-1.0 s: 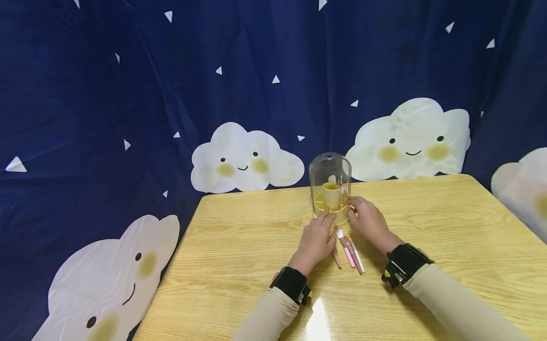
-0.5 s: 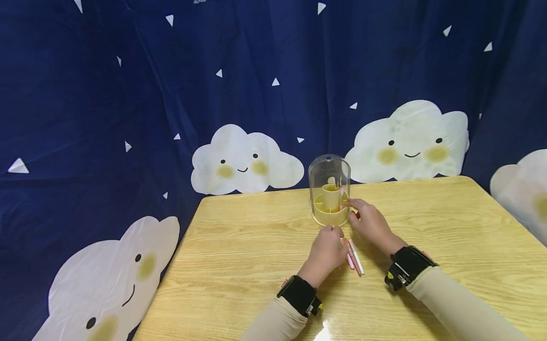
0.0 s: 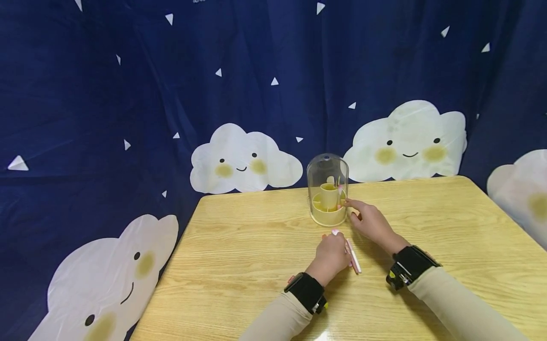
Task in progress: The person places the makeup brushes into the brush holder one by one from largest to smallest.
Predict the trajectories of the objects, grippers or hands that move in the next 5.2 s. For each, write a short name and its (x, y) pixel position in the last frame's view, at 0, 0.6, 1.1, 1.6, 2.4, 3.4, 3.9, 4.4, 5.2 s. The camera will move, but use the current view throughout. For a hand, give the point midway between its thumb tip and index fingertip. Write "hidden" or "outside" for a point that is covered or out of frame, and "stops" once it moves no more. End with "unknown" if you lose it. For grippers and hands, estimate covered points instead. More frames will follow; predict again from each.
pink brush with fluffy pink-white bristles: (341, 243) (343, 239) (336, 235) (331, 226) (325, 211) (327, 194) (337, 197) (343, 200) (344, 201)
left hand: (347, 250) (343, 248) (338, 247) (332, 232) (328, 214) (334, 199) (341, 199) (344, 206) (344, 207)
right hand: (351, 208) (351, 208) (351, 209) (350, 210) (353, 207) (356, 215) (357, 218) stops

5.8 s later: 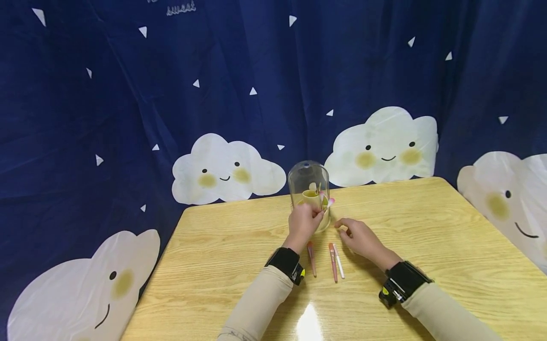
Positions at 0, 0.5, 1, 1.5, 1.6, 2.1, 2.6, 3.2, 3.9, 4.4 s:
left hand: (324, 213) (306, 218) (309, 224) (314, 226) (315, 227) (311, 223) (311, 226) stops
right hand: (340, 229) (335, 219) (331, 216) (327, 214) (326, 214) (331, 215) (329, 218) (331, 216) (332, 248) (334, 260)

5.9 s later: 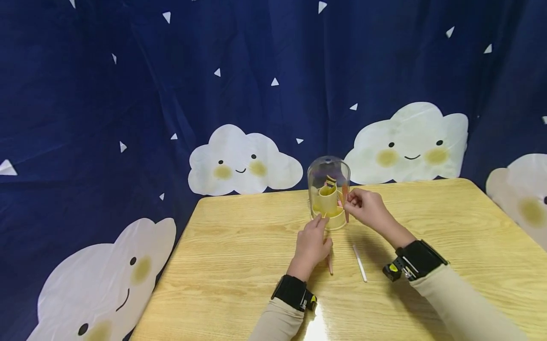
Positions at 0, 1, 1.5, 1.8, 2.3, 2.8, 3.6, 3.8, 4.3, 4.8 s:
left hand: (331, 227) (331, 228) (331, 228) (331, 229) (331, 229) (331, 229) (328, 229) (326, 231) (319, 251) (320, 259)
right hand: (349, 204) (344, 204) (345, 208) (345, 208) (346, 209) (348, 209) (349, 216) (344, 224) (332, 251) (334, 253)

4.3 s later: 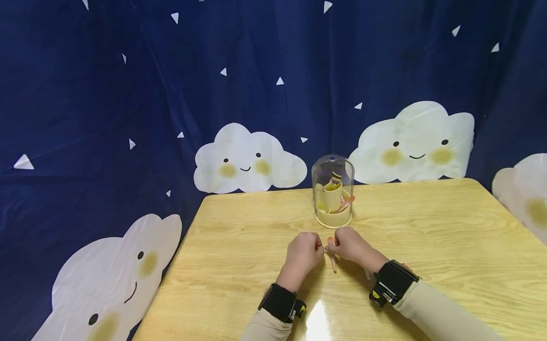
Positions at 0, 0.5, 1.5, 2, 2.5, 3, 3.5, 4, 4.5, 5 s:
small peach brush with shiny ferrule: (332, 255) (333, 248) (334, 231) (334, 223) (336, 223) (338, 220) (348, 206) (348, 196) (345, 199) (343, 202)
left hand: (323, 249) (323, 256) (338, 241) (338, 236) (336, 235) (337, 238) (337, 241) (340, 244) stops
right hand: (335, 249) (337, 250) (337, 228) (337, 224) (335, 224) (339, 221) (347, 207) (350, 195) (345, 200) (345, 205)

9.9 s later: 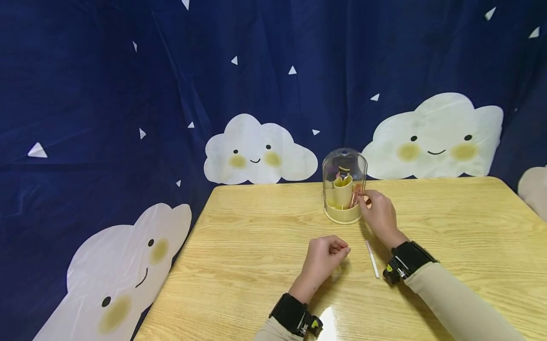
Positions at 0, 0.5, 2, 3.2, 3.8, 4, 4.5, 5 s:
thin white makeup brush: (373, 260) (373, 260) (367, 260) (330, 194) (334, 198) (334, 199) stops
left hand: (351, 249) (353, 249) (370, 260) (335, 197) (339, 205) (338, 206) stops
right hand: (362, 195) (363, 198) (382, 211) (375, 217) (372, 219) stops

